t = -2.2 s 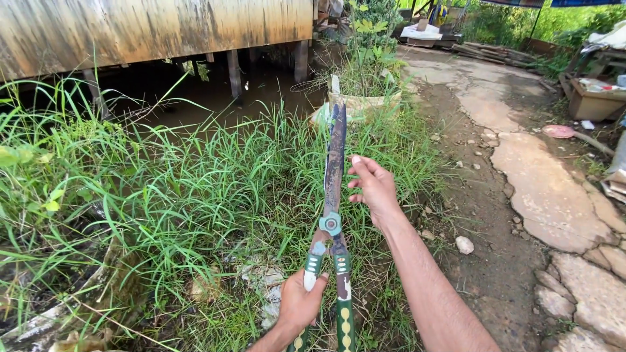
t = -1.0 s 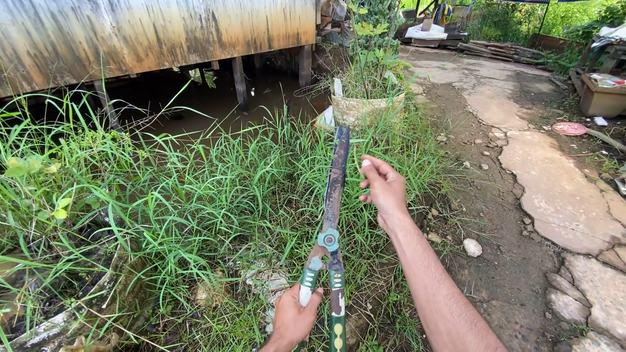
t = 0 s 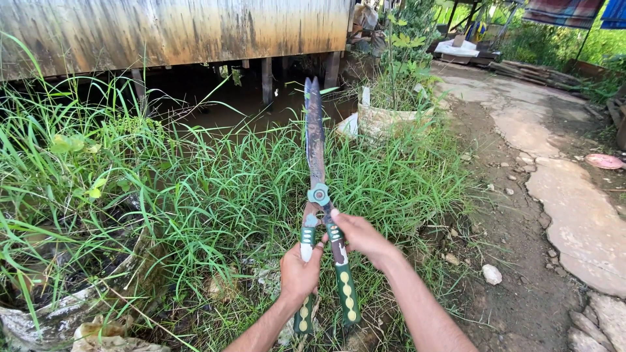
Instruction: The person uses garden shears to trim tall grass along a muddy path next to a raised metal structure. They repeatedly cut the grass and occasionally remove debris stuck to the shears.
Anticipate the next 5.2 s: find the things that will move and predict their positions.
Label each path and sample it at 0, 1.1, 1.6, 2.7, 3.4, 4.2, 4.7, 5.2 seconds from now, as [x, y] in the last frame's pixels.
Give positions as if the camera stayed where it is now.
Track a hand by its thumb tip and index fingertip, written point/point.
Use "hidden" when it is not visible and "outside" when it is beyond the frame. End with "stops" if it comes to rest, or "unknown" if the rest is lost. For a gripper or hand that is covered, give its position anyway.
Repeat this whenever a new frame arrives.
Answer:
garden shears with green and yellow handles: [319, 195] [336, 204] [348, 224] [331, 187] [333, 198] [314, 240] [314, 316] [323, 311]
left hand: [320, 247]/[321, 255] [317, 258]/[317, 263] [324, 271]/[320, 282] [330, 242]/[334, 241] [319, 240]/[315, 251] [303, 275]/[297, 288] outside/[293, 348] outside
right hand: [330, 215]/[322, 238] [356, 209]/[352, 212] [400, 161]/[381, 163] [344, 215]/[332, 223] [343, 231]/[351, 251] [349, 271]/[349, 283] [348, 348]/outside [354, 345]/outside

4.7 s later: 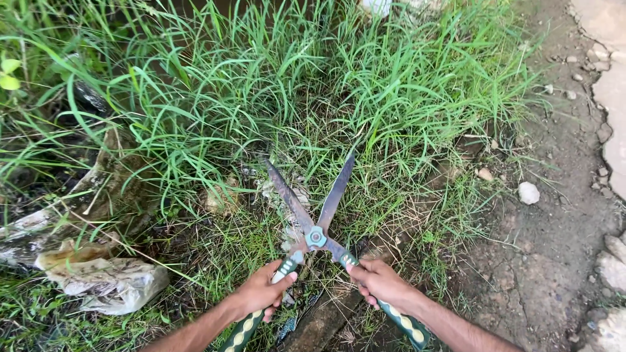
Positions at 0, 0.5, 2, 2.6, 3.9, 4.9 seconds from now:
garden shears with green and yellow handles: [316, 238] [326, 233] [365, 197] [336, 205] [327, 197] [318, 187]
left hand: [292, 280]/[292, 268] [315, 276]/[309, 271] [346, 243]/[349, 234] [305, 242]/[301, 232] [300, 231]/[301, 241] [288, 231]/[285, 238]
right hand: [353, 273]/[348, 276] [360, 270]/[352, 281] [394, 248]/[389, 259] [369, 239]/[367, 253] [353, 228]/[354, 242] [355, 226]/[355, 240]

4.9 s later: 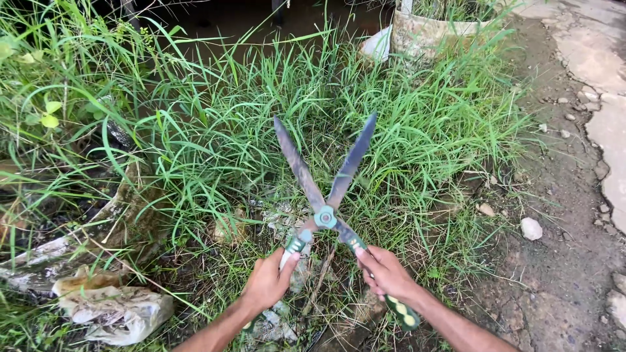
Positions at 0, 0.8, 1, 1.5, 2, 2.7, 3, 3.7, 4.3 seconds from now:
garden shears with green and yellow handles: [325, 217] [329, 220] [329, 209] [319, 200] [324, 211] [324, 210] [324, 213] [321, 217] [336, 216]
left hand: [295, 260]/[292, 268] [302, 253]/[302, 260] [304, 237]/[304, 253] [312, 239]/[318, 250] [299, 242]/[300, 254] [298, 239]/[294, 253] [300, 242]/[297, 246] [314, 255]/[319, 267] [315, 246]/[312, 259]
right hand: [361, 256]/[361, 269] [358, 255]/[348, 264] [363, 240]/[358, 245] [335, 237]/[328, 246] [356, 242]/[349, 252] [357, 242]/[352, 261] [356, 244]/[355, 257] [336, 255]/[330, 269] [370, 246]/[372, 262]

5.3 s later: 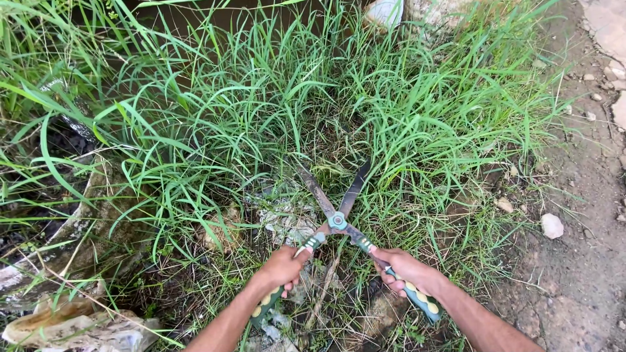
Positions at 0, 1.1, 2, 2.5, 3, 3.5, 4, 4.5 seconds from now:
garden shears with green and yellow handles: [336, 221] [319, 228] [321, 244] [331, 224] [323, 222] [328, 229] [297, 213] [328, 231]
left hand: [307, 256]/[307, 264] [296, 277]/[298, 291] [297, 289]/[297, 308] [303, 255]/[303, 266] [313, 266]/[317, 279] [299, 258]/[298, 268] [293, 263]/[301, 276] [300, 263]/[300, 272]
right hand: [376, 254]/[379, 272] [358, 270]/[359, 287] [361, 280]/[368, 298] [365, 257]/[364, 274] [345, 262]/[346, 280] [359, 262]/[363, 283] [318, 256]/[313, 274] [360, 265]/[363, 285]

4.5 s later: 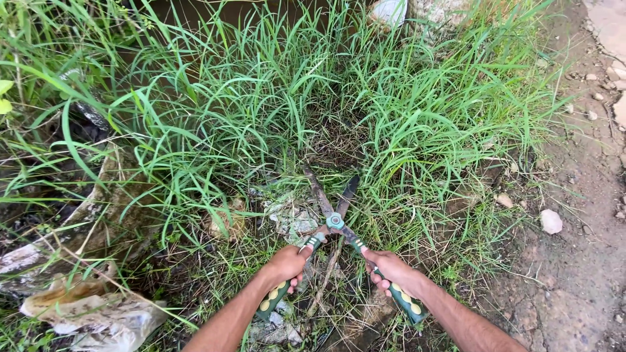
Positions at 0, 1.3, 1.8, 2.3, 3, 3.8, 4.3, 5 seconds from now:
garden shears with green and yellow handles: [335, 221] [334, 221] [319, 221] [309, 216] [335, 201] [340, 183] [342, 155] [339, 139]
left hand: [308, 251]/[307, 259] [305, 252]/[305, 265] [316, 262]/[325, 278] [303, 260]/[310, 274] [307, 249]/[308, 261] [322, 242]/[325, 255] [324, 215]/[315, 225] [318, 205]/[314, 212]
right hand: [366, 253]/[369, 272] [368, 254]/[370, 270] [338, 256]/[337, 274] [326, 253]/[326, 271] [370, 248]/[371, 262] [351, 241]/[342, 261] [368, 210]/[358, 231] [397, 65]/[395, 68]

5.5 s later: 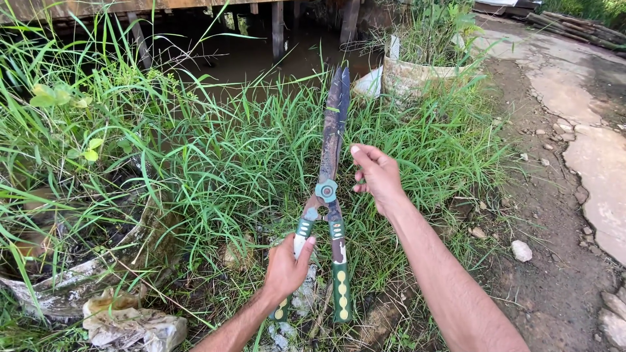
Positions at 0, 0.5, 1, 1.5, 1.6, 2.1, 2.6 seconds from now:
garden shears with green and yellow handles: [327, 191] [331, 197] [319, 190] [313, 154] [322, 159] [334, 182] [309, 185]
left hand: [312, 241]/[309, 248] [312, 246]/[308, 252] [304, 242]/[304, 246] [309, 206]/[307, 220] [312, 211]/[310, 223] [328, 212]/[319, 214] [316, 210]/[303, 220]
right hand: [352, 153]/[351, 148] [352, 153]/[351, 151] [357, 164]/[355, 163] [329, 199]/[317, 221] [337, 201]/[330, 224] [354, 216]/[351, 242] [334, 209]/[331, 239]

